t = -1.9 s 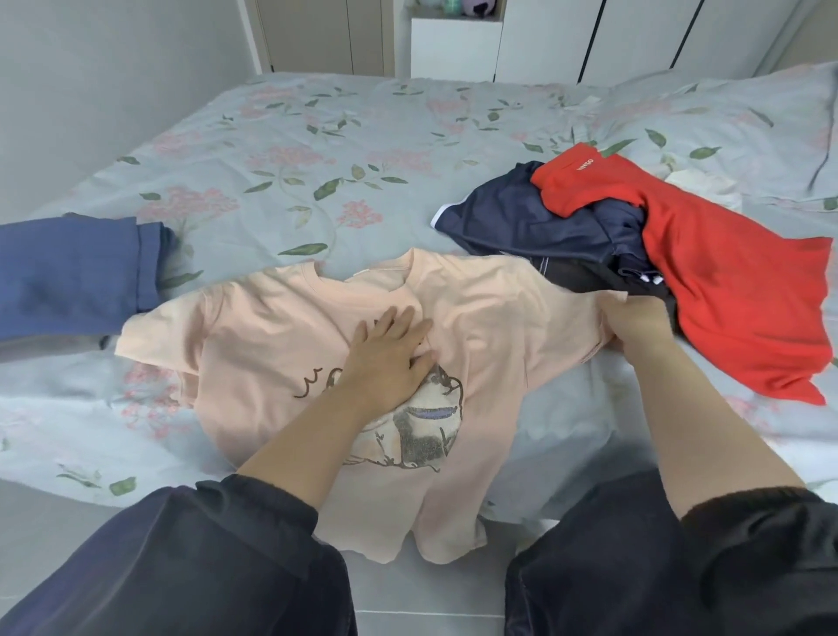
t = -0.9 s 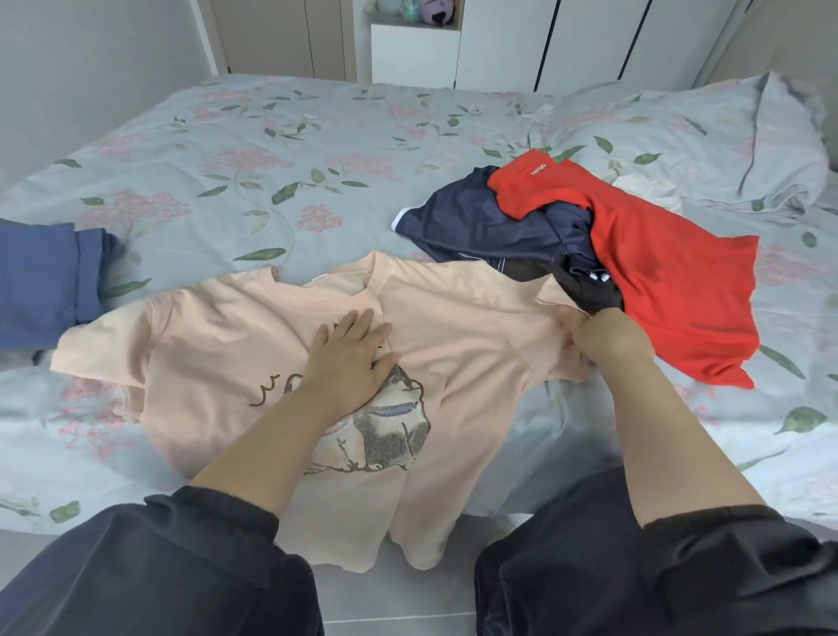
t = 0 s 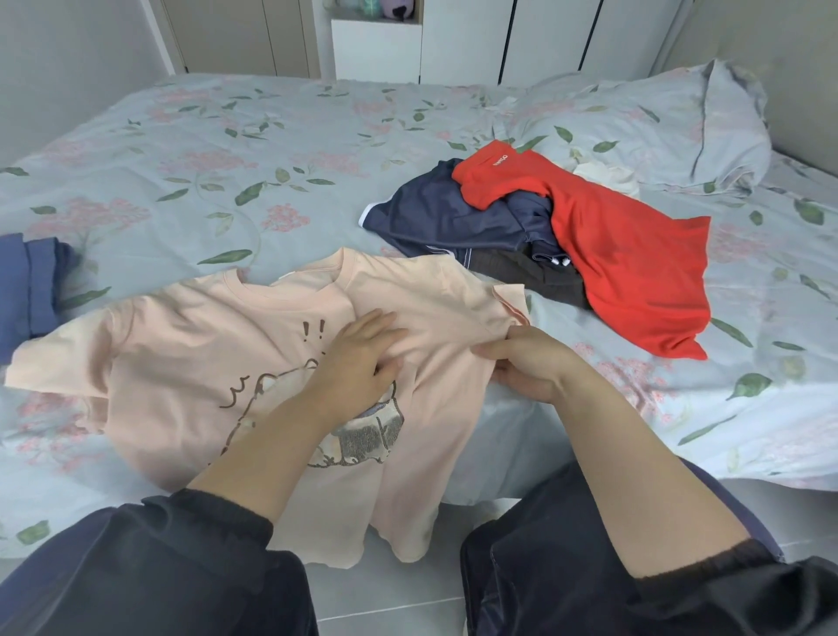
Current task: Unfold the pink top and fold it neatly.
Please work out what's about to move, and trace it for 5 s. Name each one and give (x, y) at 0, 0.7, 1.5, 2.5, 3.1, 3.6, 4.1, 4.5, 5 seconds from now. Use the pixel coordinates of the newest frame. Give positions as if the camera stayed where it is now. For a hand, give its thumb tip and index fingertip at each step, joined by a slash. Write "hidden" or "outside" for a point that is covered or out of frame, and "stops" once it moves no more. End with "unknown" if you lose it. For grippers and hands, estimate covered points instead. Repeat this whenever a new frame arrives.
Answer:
pink T-shirt: (301, 383) (317, 394) (318, 394) (316, 396) (338, 390) (349, 388) (355, 378) (345, 387) (344, 385)
left hand: (399, 357)/(406, 328) (393, 352)/(394, 319) (396, 349)/(395, 316) (395, 351)/(396, 317) (320, 335)/(321, 300) (313, 335)/(313, 299) (151, 329)/(155, 297) (47, 375)/(22, 397) (32, 323)/(43, 330)
right hand: (468, 351)/(458, 334) (538, 311)/(562, 309) (595, 272)/(604, 278) (452, 330)/(451, 300) (373, 264)/(381, 254) (402, 250)/(403, 240) (236, 338)/(246, 305) (240, 342)/(247, 315) (245, 342)/(251, 329)

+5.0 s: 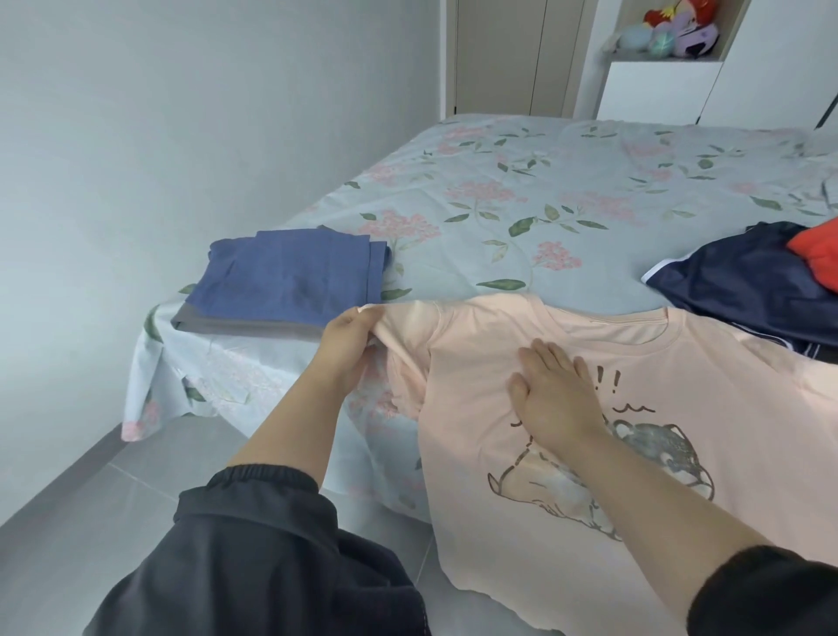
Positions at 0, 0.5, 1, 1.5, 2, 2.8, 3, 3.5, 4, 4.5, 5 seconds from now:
pink T-shirt: (622, 459) (617, 462) (616, 467) (614, 471) (609, 472) (613, 481) (609, 482) (607, 478) (577, 464) (579, 468) (592, 473)
left hand: (382, 311)/(385, 318) (400, 345)/(387, 347) (337, 312)/(334, 344) (366, 367)/(362, 365) (329, 315)/(341, 332) (413, 407)/(413, 385) (374, 413)/(369, 411) (413, 365)/(408, 377) (424, 364)/(414, 372) (424, 361)/(402, 379) (380, 388)/(380, 394)
right hand: (519, 374)/(521, 361) (519, 373)/(521, 360) (520, 374)/(521, 362) (520, 373)/(523, 362) (521, 374)/(521, 353) (529, 368)/(530, 352) (532, 364)/(532, 350) (505, 345)/(506, 337) (455, 312)/(467, 310) (475, 286)/(476, 313) (485, 319)/(498, 324)

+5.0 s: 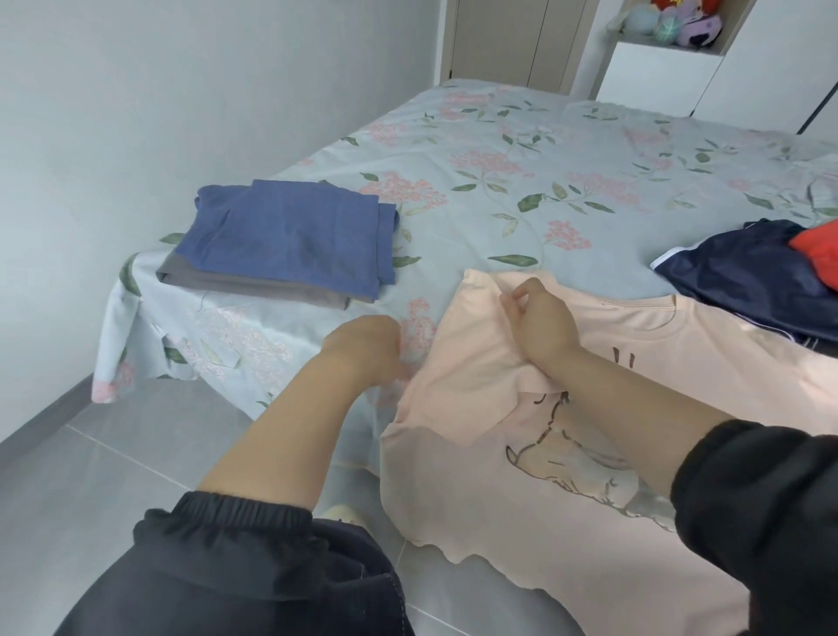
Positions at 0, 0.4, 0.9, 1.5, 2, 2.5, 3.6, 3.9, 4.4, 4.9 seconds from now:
pink T-shirt: (609, 452) (620, 452) (627, 451) (612, 451) (603, 433) (599, 434) (607, 432) (609, 430) (617, 434) (621, 445)
left hand: (396, 359)/(394, 365) (491, 432)/(499, 390) (483, 374)/(476, 403) (470, 368)/(448, 320) (481, 344)/(469, 308) (477, 345)/(460, 304) (730, 417)/(711, 373) (752, 432)/(743, 384) (721, 431)/(728, 386) (651, 374)/(636, 349)
right hand: (504, 293)/(514, 300) (539, 378)/(522, 373) (580, 355)/(558, 353) (509, 322)/(492, 299) (524, 287)/(516, 270) (513, 283)/(513, 250) (834, 408)/(823, 400) outside outside (796, 403)/(782, 401)

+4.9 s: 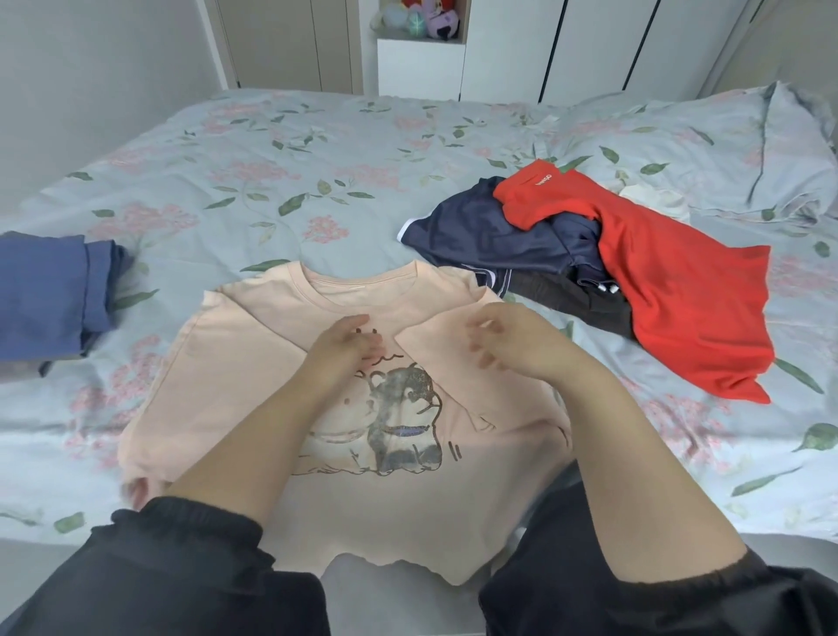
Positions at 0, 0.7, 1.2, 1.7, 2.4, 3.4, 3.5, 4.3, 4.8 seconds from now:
pink T-shirt: (360, 413) (362, 414) (361, 413) (356, 412) (356, 412) (372, 402) (375, 398) (367, 370) (363, 336)
left hand: (377, 340)/(371, 321) (379, 335)/(398, 318) (390, 359)/(395, 346) (370, 366)/(386, 338) (424, 394)/(418, 349) (289, 302)/(288, 276) (289, 296)/(285, 268) (237, 232)/(233, 236) (228, 164)/(224, 171)
right hand: (467, 330)/(460, 331) (514, 338)/(506, 341) (480, 305)/(500, 327) (484, 312)/(497, 329) (473, 330)/(481, 288) (415, 301)/(416, 274) (415, 293)/(416, 269) (448, 232)/(453, 236) (441, 178)/(445, 178)

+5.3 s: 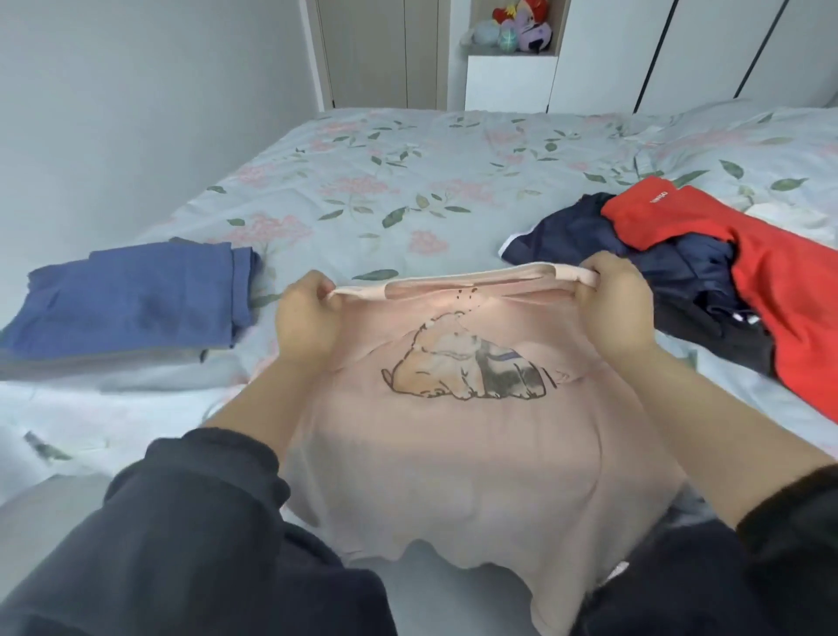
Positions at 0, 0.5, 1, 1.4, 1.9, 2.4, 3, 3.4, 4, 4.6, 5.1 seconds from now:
pink T-shirt: (471, 413) (464, 442) (471, 438) (458, 431) (453, 429) (450, 425) (451, 426) (454, 426) (460, 424) (470, 423) (469, 422)
left hand: (330, 300)/(332, 299) (329, 375)/(320, 379) (321, 364)/(324, 370) (479, 378)/(472, 333) (494, 399)/(492, 347) (486, 392)/(487, 346) (486, 391)/(489, 348) (483, 389)/(480, 345) (336, 326)/(317, 294) (309, 304)/(287, 286) (400, 343)/(399, 315)
right hand: (589, 285)/(580, 282) (604, 366)/(579, 363) (607, 384)/(591, 411) (595, 307)/(597, 340) (603, 310)/(600, 327) (635, 347)/(638, 328) (632, 317)/(627, 337) (578, 359)/(592, 333) (447, 340)/(457, 307) stops

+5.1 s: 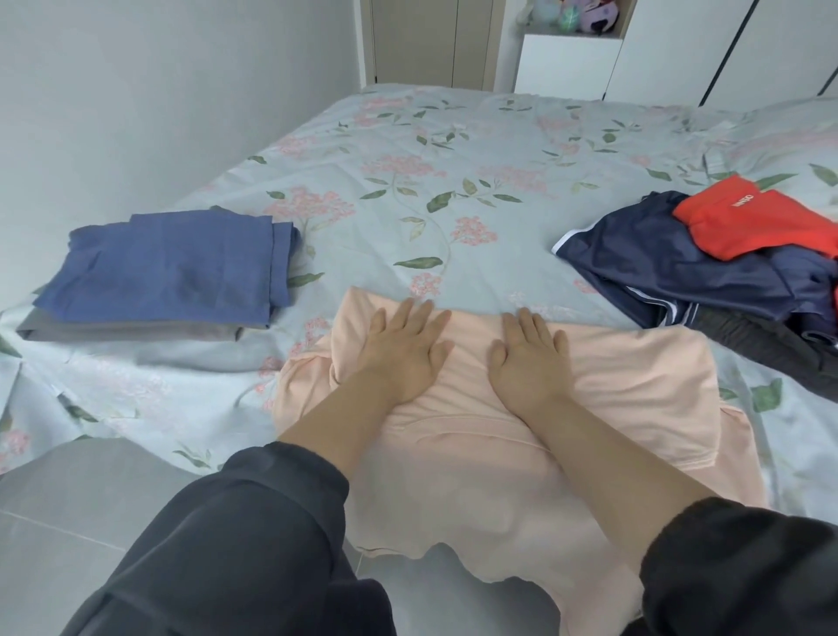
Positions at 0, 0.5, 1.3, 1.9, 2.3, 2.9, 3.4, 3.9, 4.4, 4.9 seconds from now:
pink T-shirt: (511, 430) (505, 431) (509, 436) (549, 302) (548, 191) (523, 237) (512, 296) (514, 312) (515, 313) (532, 314)
left hand: (444, 338)/(443, 307) (419, 328)/(419, 302) (367, 286)/(370, 284) outside outside (367, 58)/(382, 49) (320, 328)/(354, 303) (349, 369)/(370, 352) (375, 375)/(401, 358) (361, 346)/(376, 337)
right hand: (499, 340)/(509, 311) (589, 349)/(594, 316) (642, 317)/(632, 310) outside outside (716, 61)/(698, 52) (660, 291)/(641, 289) (692, 394)/(659, 368) (706, 397)/(685, 378) (769, 393)/(748, 373)

